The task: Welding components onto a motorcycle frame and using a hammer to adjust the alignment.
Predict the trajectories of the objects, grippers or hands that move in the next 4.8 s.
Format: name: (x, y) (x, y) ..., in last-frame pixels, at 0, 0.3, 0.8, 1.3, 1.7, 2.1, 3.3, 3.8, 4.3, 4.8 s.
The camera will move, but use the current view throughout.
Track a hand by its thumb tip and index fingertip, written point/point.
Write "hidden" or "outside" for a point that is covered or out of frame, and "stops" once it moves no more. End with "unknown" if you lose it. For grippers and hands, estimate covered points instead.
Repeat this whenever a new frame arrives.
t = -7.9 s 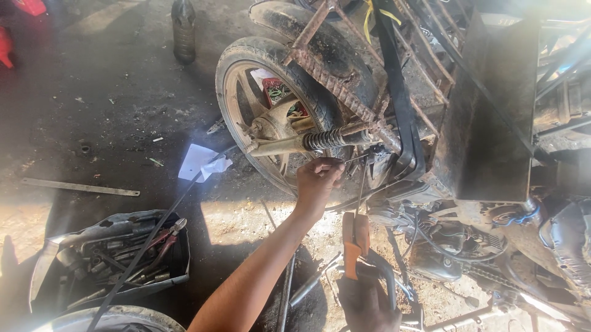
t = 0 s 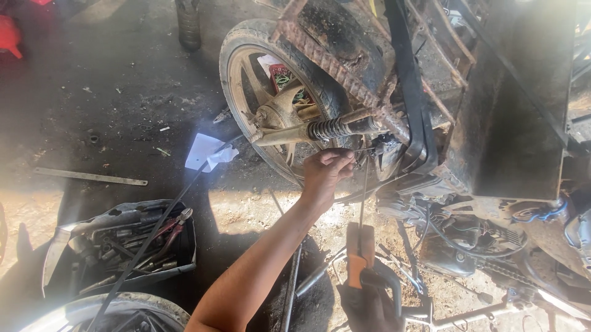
orange welding electrode holder with electrode: (359, 258) (350, 238) (353, 231) (353, 229) (353, 231) (354, 230) (356, 233) (354, 233) (353, 238) (352, 238)
right hand: (343, 285)/(361, 268) (341, 273)/(356, 259) (346, 266)/(359, 256) (346, 265)/(360, 253) (346, 266)/(361, 255) (339, 267)/(356, 255) (344, 268)/(359, 254) (339, 270)/(354, 258) (339, 274)/(356, 263) (334, 276)/(356, 260)

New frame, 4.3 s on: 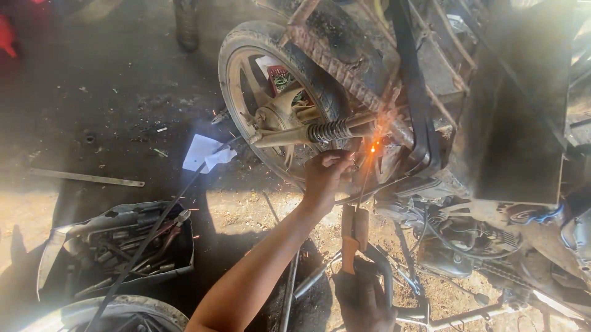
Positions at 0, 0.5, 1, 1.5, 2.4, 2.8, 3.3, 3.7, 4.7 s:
left hand: (350, 156)/(351, 156) (352, 157)/(352, 155) (353, 157)/(353, 154) (353, 158)/(353, 157) (344, 159)/(341, 149) (350, 160)/(327, 155) (339, 215)/(344, 219) (354, 238)/(360, 237) (356, 238)/(362, 239)
right hand: (339, 275)/(356, 265) (334, 278)/(356, 262) (333, 280)/(358, 265) (339, 275)/(359, 257) (337, 270)/(357, 257) (336, 277)/(356, 263) (335, 276)/(360, 254) (336, 275)/(355, 255) (340, 274)/(365, 254)

